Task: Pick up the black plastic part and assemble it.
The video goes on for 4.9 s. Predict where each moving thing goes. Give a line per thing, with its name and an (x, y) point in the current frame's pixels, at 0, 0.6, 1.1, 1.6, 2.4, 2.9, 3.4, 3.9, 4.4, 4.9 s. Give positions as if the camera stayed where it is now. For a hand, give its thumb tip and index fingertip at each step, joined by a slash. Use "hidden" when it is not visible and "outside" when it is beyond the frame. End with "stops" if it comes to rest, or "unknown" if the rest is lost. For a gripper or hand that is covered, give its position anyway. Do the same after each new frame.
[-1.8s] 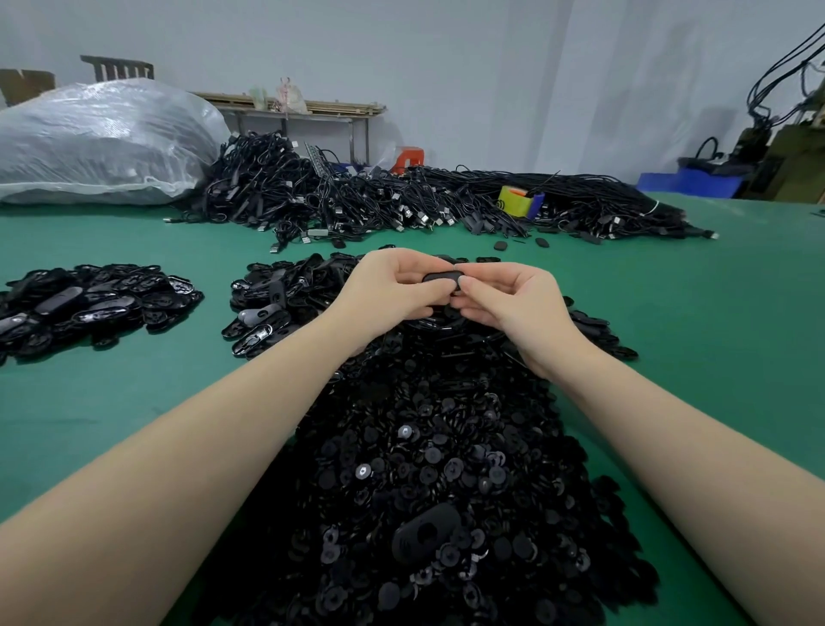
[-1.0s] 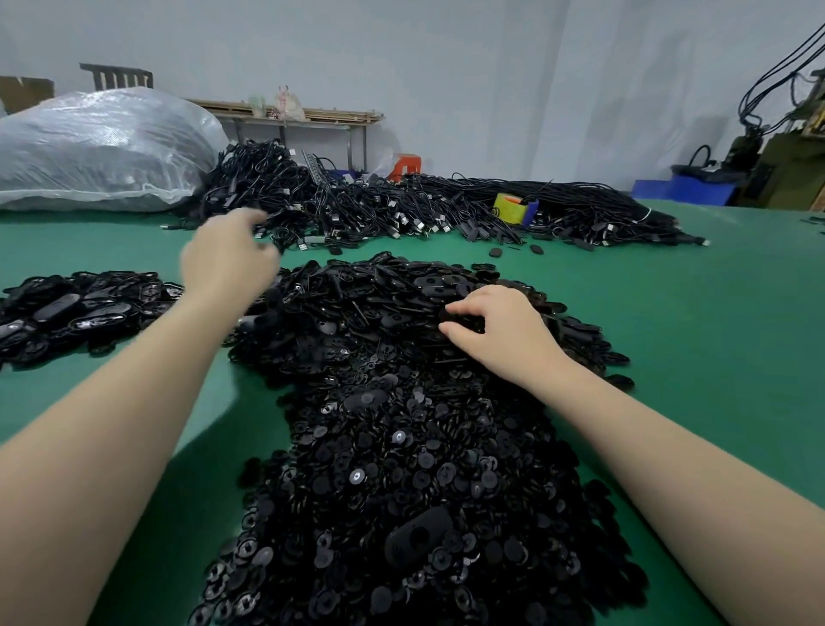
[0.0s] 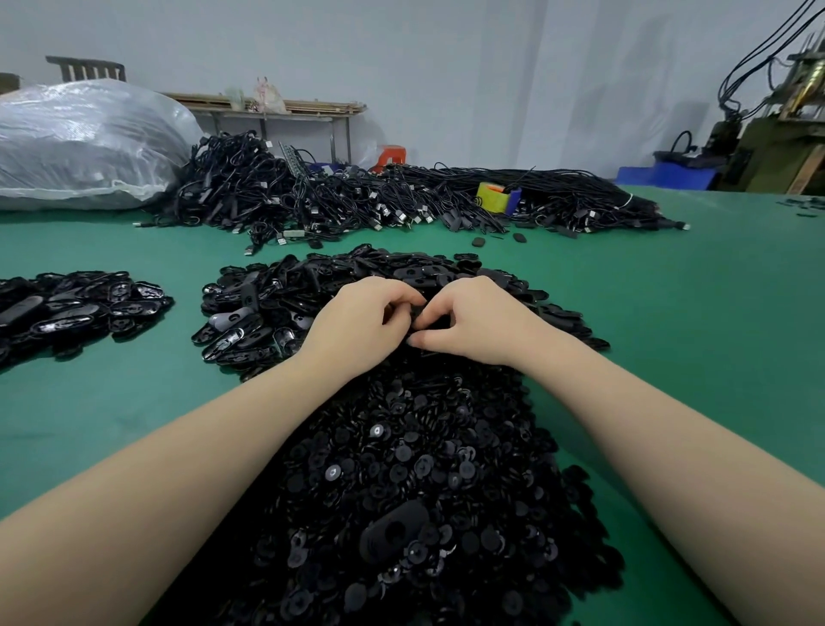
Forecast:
black oval plastic shell: (415, 314) (416, 283) (376, 265) (377, 239) (412, 274) (418, 283) (415, 284) (403, 288) (415, 288) (417, 293)
small round black button: hidden hidden hidden hidden hidden (443, 278) (420, 275) (404, 275) hidden hidden
left hand: (400, 303)/(425, 300) (418, 287)/(419, 298) (381, 266)/(383, 268) (379, 240)/(382, 231) (411, 276)/(421, 272) (407, 284)/(413, 271) (409, 278)/(415, 265) (409, 284)/(411, 256) (402, 274)/(405, 268) (410, 285)/(427, 282)
right hand: (409, 336)/(408, 332) (426, 273)/(422, 283) (388, 352)/(392, 336) (369, 387)/(381, 374) (384, 341)/(380, 340) (453, 272)/(446, 272) (432, 278)/(424, 272) (419, 277)/(410, 270) (434, 268)/(429, 254) (427, 294)/(424, 287)

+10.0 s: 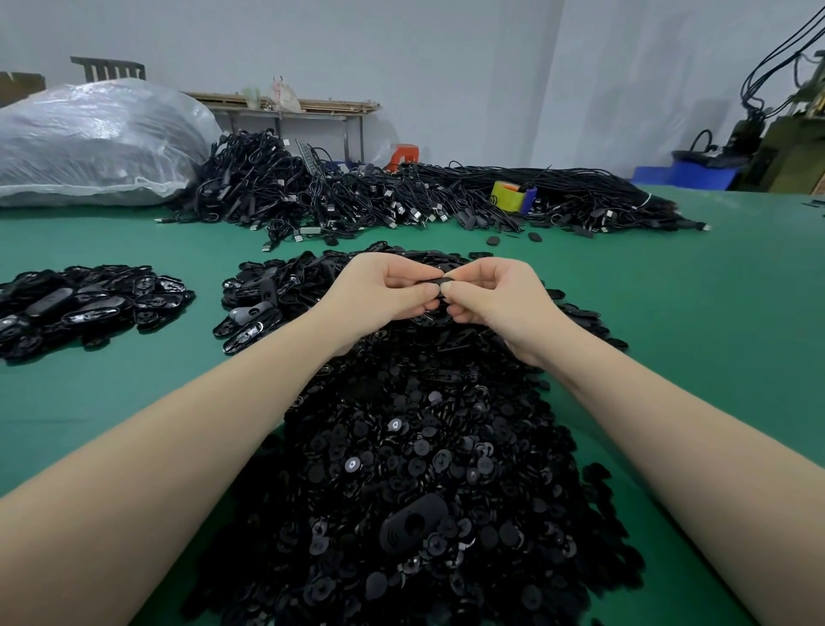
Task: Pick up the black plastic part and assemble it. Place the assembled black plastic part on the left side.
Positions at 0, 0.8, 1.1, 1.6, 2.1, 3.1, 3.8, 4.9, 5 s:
left hand: (436, 290)/(448, 275) (436, 297)/(450, 283) (434, 285)/(446, 276) (431, 289)/(443, 277) (427, 281)/(441, 265) (421, 298)/(443, 285) (421, 299)/(441, 284) (431, 289)/(446, 271) (428, 281)/(443, 264)
right hand: (443, 288)/(445, 284) (443, 297)/(445, 295) (442, 298)/(441, 285) (433, 290)/(430, 279) (438, 281)/(429, 271) (439, 302)/(439, 291) (438, 301)/(439, 292) (446, 280)/(442, 281) (449, 267)/(445, 266)

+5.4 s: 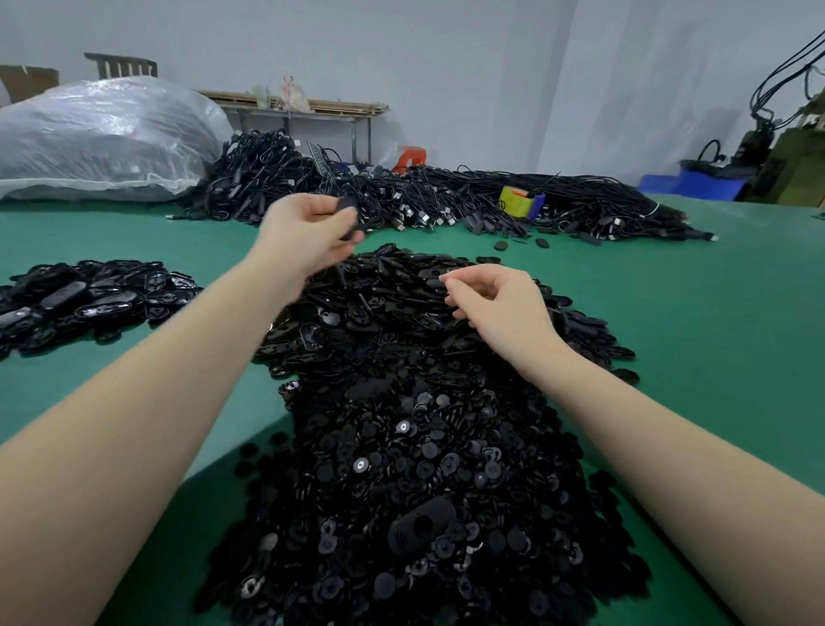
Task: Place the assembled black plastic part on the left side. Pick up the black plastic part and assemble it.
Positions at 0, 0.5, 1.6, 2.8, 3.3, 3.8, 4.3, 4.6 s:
black oval plastic shell: hidden hidden (422, 258) (408, 268) (428, 265) (434, 277) stops
left hand: (353, 215)/(349, 209) (175, 279)/(159, 258) (418, 260)/(422, 253) (414, 266)/(417, 245) (433, 265)/(432, 249) (419, 282)/(432, 263) stops
right hand: (451, 279)/(439, 279) (435, 312)/(426, 301) (392, 350)/(392, 327) (427, 341)/(430, 335) (406, 365)/(408, 362) (402, 370)/(400, 368) (402, 369)/(399, 368) (400, 354)/(402, 351)

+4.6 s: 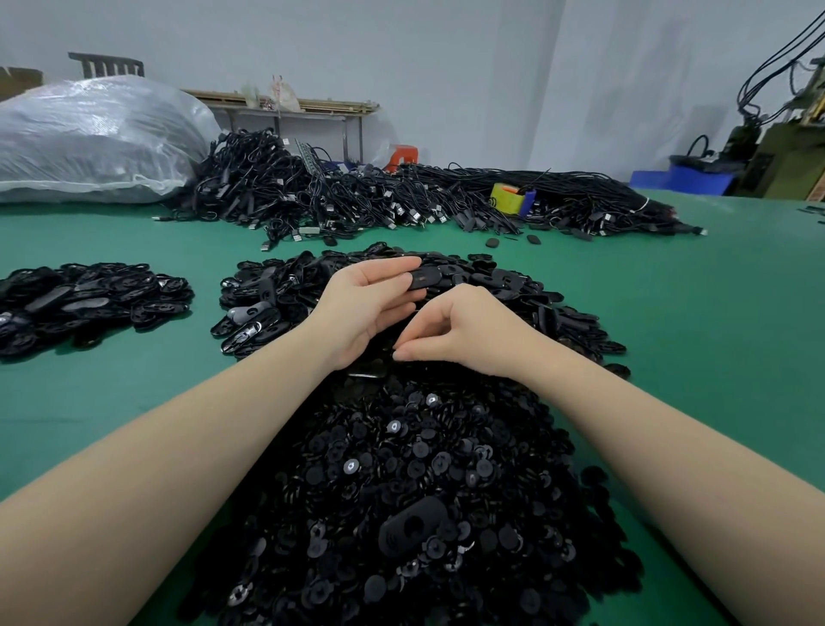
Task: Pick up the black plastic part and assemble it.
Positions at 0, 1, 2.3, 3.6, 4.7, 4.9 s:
small round black button: (391, 354) (437, 272) hidden hidden hidden hidden
left hand: (407, 281)/(420, 264) (416, 289)/(425, 270) (428, 281)/(439, 283) (425, 283)/(434, 273) stops
right hand: (391, 353)/(393, 350) (446, 272)/(439, 272) (434, 290)/(433, 276) (436, 288)/(431, 277) (435, 290)/(425, 279) (433, 288)/(421, 273)

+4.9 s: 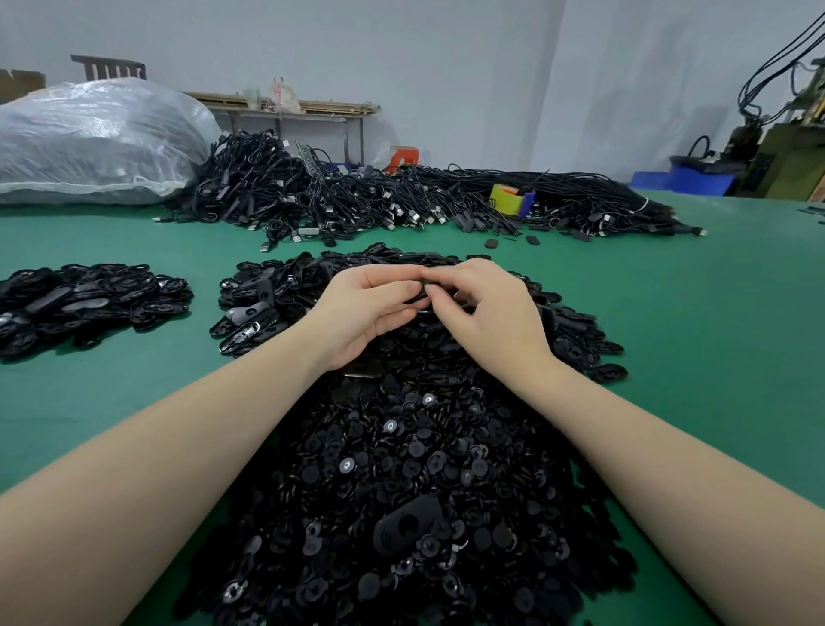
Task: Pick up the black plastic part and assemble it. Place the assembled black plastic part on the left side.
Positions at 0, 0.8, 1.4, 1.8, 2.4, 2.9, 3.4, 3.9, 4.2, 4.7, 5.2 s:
black oval plastic shell: (420, 292) (431, 288) (432, 281) (434, 281) (428, 277) hidden hidden hidden hidden hidden hidden
black oval plastic shell: hidden hidden hidden hidden hidden (437, 278) (437, 278) (450, 298) (431, 294) (414, 284) (417, 282)
left hand: (417, 287)/(430, 272) (428, 292)/(446, 275) (433, 287)/(448, 267) (433, 288)/(448, 268) (424, 279)/(438, 260) (147, 253)/(176, 229) (209, 251)/(214, 243) (436, 289)/(456, 284) (431, 295)/(447, 283) (418, 287)/(426, 273) (402, 280)/(422, 272)
right hand: (430, 289)/(419, 273) (438, 292)/(440, 288) (439, 289)/(445, 282) (444, 289)/(447, 284) (435, 283)/(437, 276) (473, 296)/(466, 285) (459, 305)/(458, 291) (453, 305)/(449, 282) (440, 303)/(429, 279) (394, 398)/(397, 387) (409, 347)/(411, 350)

